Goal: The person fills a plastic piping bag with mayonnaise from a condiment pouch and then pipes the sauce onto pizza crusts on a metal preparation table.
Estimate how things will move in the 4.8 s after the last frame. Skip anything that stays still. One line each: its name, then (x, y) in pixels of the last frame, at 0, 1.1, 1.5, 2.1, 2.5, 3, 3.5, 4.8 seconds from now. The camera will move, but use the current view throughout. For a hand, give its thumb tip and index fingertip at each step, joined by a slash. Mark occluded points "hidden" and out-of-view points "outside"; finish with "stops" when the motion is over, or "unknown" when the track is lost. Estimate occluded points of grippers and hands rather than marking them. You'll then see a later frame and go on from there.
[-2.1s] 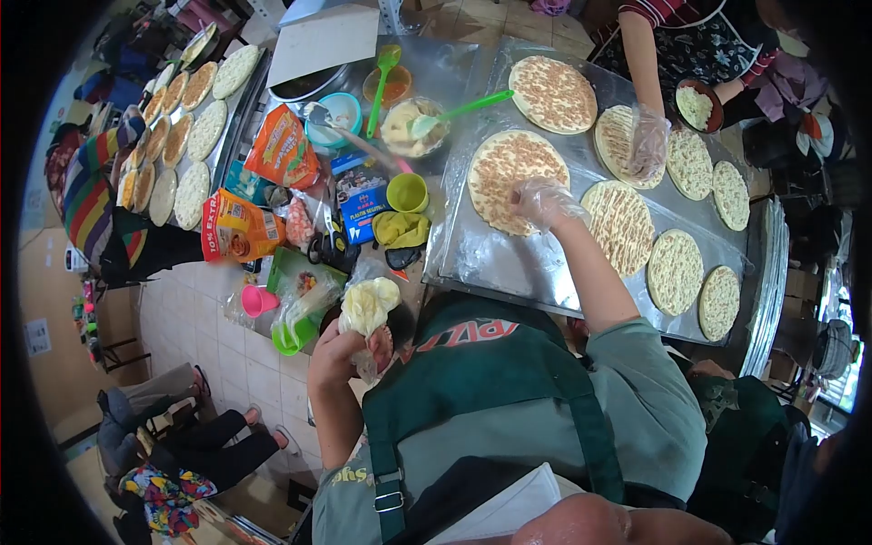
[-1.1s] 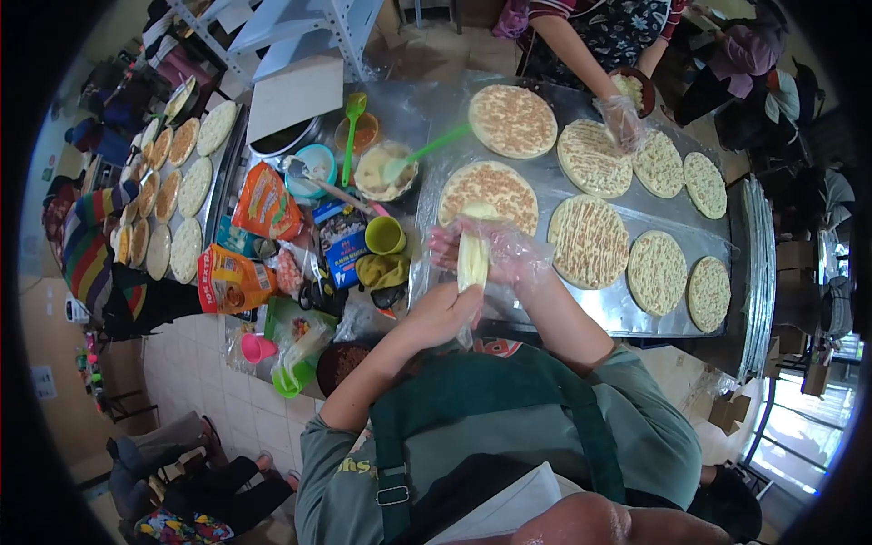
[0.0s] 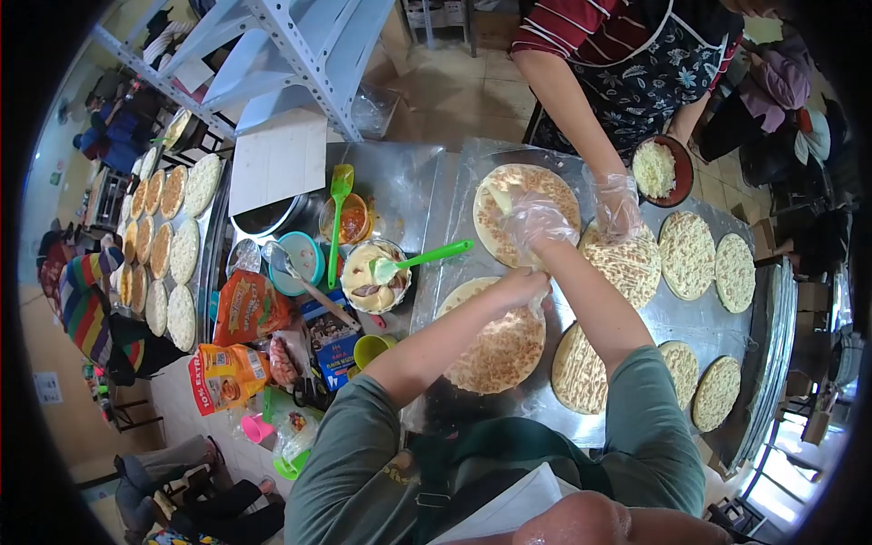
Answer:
clear plastic piping bag with mayonnaise: (523, 229) (541, 262) (546, 271) (585, 255) (589, 264) (579, 286) (578, 298) (540, 282)
left hand: (546, 280)/(548, 292) (566, 316)/(560, 330) (572, 321)/(563, 338) (580, 302)/(573, 323) (585, 309)/(574, 331) (581, 332)/(566, 353) (572, 359)/(551, 370) (558, 341)/(540, 358)
right hand: (498, 211)/(515, 205) (513, 240)/(534, 237) (514, 254)/(531, 238) (568, 222)/(578, 240) (569, 230)/(581, 229) (563, 253)/(571, 256) (563, 274)/(579, 271) (525, 247)/(538, 257)

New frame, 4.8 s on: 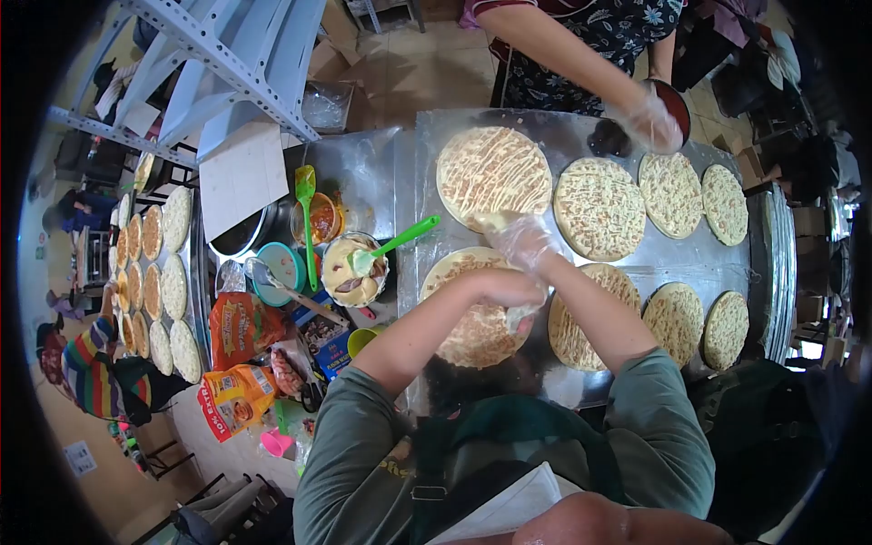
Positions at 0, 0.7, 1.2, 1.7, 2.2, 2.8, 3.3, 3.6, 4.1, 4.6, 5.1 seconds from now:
clear plastic piping bag with mayonnaise: (515, 245) (517, 202) (493, 200) (496, 231) (454, 371) (500, 360) (475, 380) (480, 360) (492, 360) (504, 355) (518, 361)
left hand: (543, 303)/(528, 323) (522, 238)/(524, 259) (521, 243)/(524, 258) (499, 255)/(505, 270) (459, 370)/(463, 366) (494, 410)/(497, 411) (493, 434)/(494, 437) (501, 401)/(502, 408) (515, 399)/(512, 396) (529, 395)/(526, 389) (532, 408)/(529, 409)
right hand: (492, 212)/(510, 219) (493, 162)/(508, 172) (460, 172)/(476, 173) (515, 200)/(485, 199) (441, 357)/(400, 354) (489, 319)/(485, 304) (436, 367)/(451, 322) (442, 346)/(466, 309) (458, 350)/(480, 328) (469, 348)/(492, 325) (481, 340)/(501, 323)

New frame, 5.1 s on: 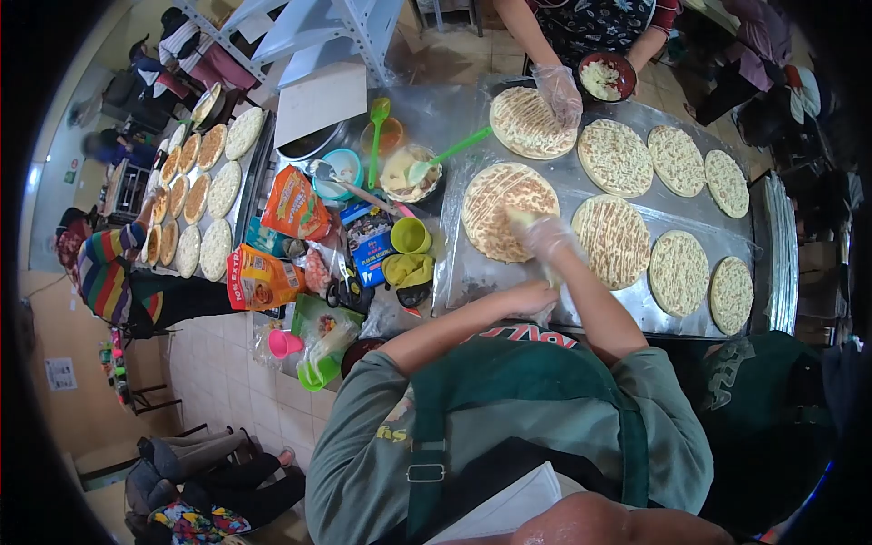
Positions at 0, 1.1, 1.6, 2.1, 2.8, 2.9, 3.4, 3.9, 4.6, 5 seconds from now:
clear plastic piping bag with mayonnaise: (544, 249) (571, 251) (571, 260) (566, 272) (580, 262) (573, 275) (572, 294) (577, 277) (547, 270) (531, 261)
left hand: (555, 295)/(550, 304) (567, 289)/(564, 306) (568, 303)/(561, 317) (569, 321)/(563, 329) (575, 301)/(570, 317) (573, 317)/(567, 329) (571, 332)/(565, 338) (571, 329)/(567, 332) (562, 308)/(554, 322) (549, 297)/(542, 310)
right hand: (514, 223)/(531, 222) (548, 213)/(552, 218) (551, 223)/(558, 227) (539, 248)/(549, 246) (563, 228)/(565, 241) (552, 247)/(559, 262) (548, 272)/(559, 274) (560, 247)/(562, 258) (523, 242)/(528, 242) (503, 234)/(516, 237)

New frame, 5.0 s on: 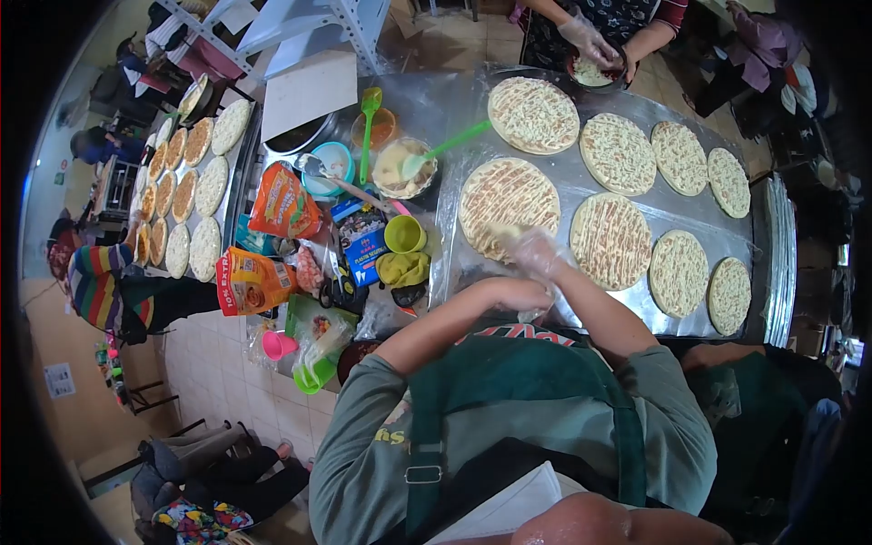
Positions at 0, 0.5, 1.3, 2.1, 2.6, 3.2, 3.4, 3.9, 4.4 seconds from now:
clear plastic piping bag with mayonnaise: (531, 264) (539, 234) (518, 221) (463, 301) (488, 393) (449, 467) (410, 486) (351, 522) (273, 428)
left hand: (550, 304)/(542, 316) (536, 283)/(530, 296) (532, 266)/(530, 286) (440, 335)/(442, 344) (482, 408)/(478, 404) (449, 482)/(445, 478) (410, 501)/(406, 498) (355, 524)/(364, 520) (320, 507)/(332, 499)
right hand: (503, 237)/(516, 237) (519, 197)/(527, 203) (493, 197)/(507, 208) (464, 295)/(474, 277) (544, 368)/(540, 364) (566, 401)/(568, 401) (544, 392)/(547, 392) (356, 526)/(335, 515) (276, 432)/(268, 415)

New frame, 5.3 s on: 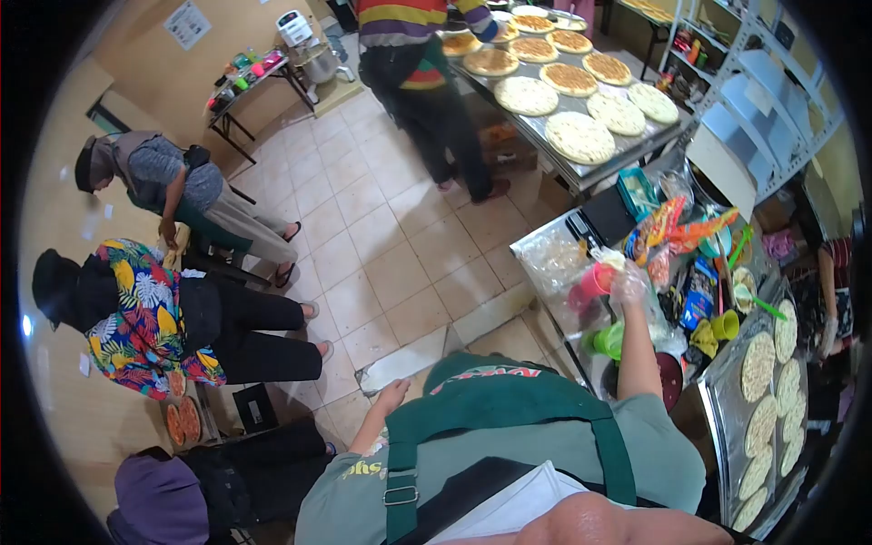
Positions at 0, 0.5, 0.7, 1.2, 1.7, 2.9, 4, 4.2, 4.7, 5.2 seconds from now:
clear plastic piping bag with mayonnaise: (612, 260) (470, 242) (445, 226) (429, 167) (357, 152) (416, 330) (603, 292) (611, 297) (595, 294) (590, 292)
pink plastic cup: (591, 283) (475, 265) (450, 246) (427, 183) (361, 173) (408, 338) (587, 297) stops
right hand: (614, 273)/(619, 268) (482, 250)/(481, 241) (452, 232)/(457, 225) (426, 178)/(438, 178) (362, 158)/(368, 153) (403, 334)/(415, 345) (602, 304)/(615, 299) (624, 332)/(626, 327) (653, 404)/(661, 414) (720, 395)/(726, 415)

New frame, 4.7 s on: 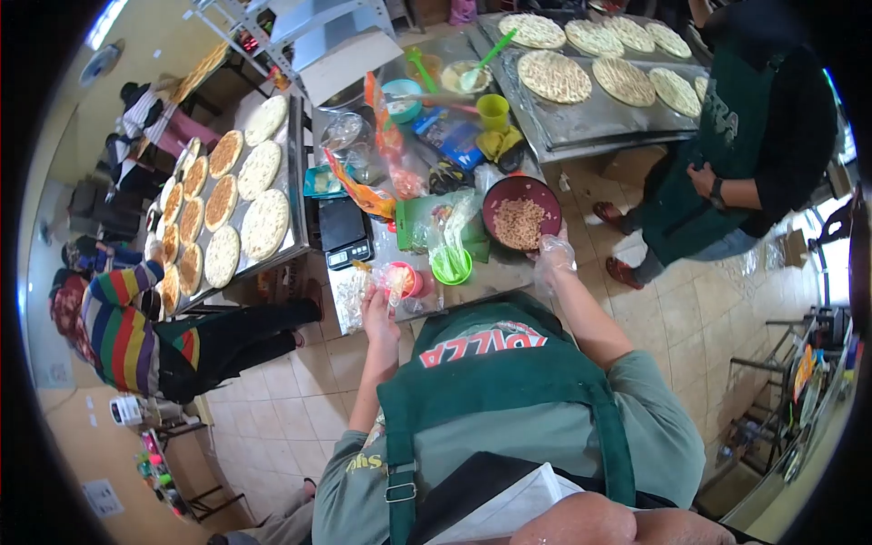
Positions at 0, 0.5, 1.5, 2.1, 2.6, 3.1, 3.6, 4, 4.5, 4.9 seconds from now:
clear plastic piping bag with mayonnaise: (395, 281) (395, 282) (384, 276) (389, 281) (393, 274) (392, 288) (400, 286) (398, 285) (396, 284) (384, 256)
left hand: (380, 290)/(373, 286) (385, 279)/(382, 275) (369, 270)/(369, 268) (378, 273)/(378, 265) (373, 270)/(376, 272) (368, 262)/(370, 260) (368, 262)/(371, 262) (371, 262)/(377, 264) (370, 265)/(371, 262) (354, 234)/(348, 220)
right hand: (539, 236)/(558, 222) (559, 148)/(588, 139) (402, 267)/(402, 266) (409, 276)/(404, 278) (409, 256)/(402, 256) (400, 301)/(382, 279) (413, 284)/(417, 281) (412, 289)/(411, 274) (424, 280)/(414, 287) (507, 227)/(515, 231)

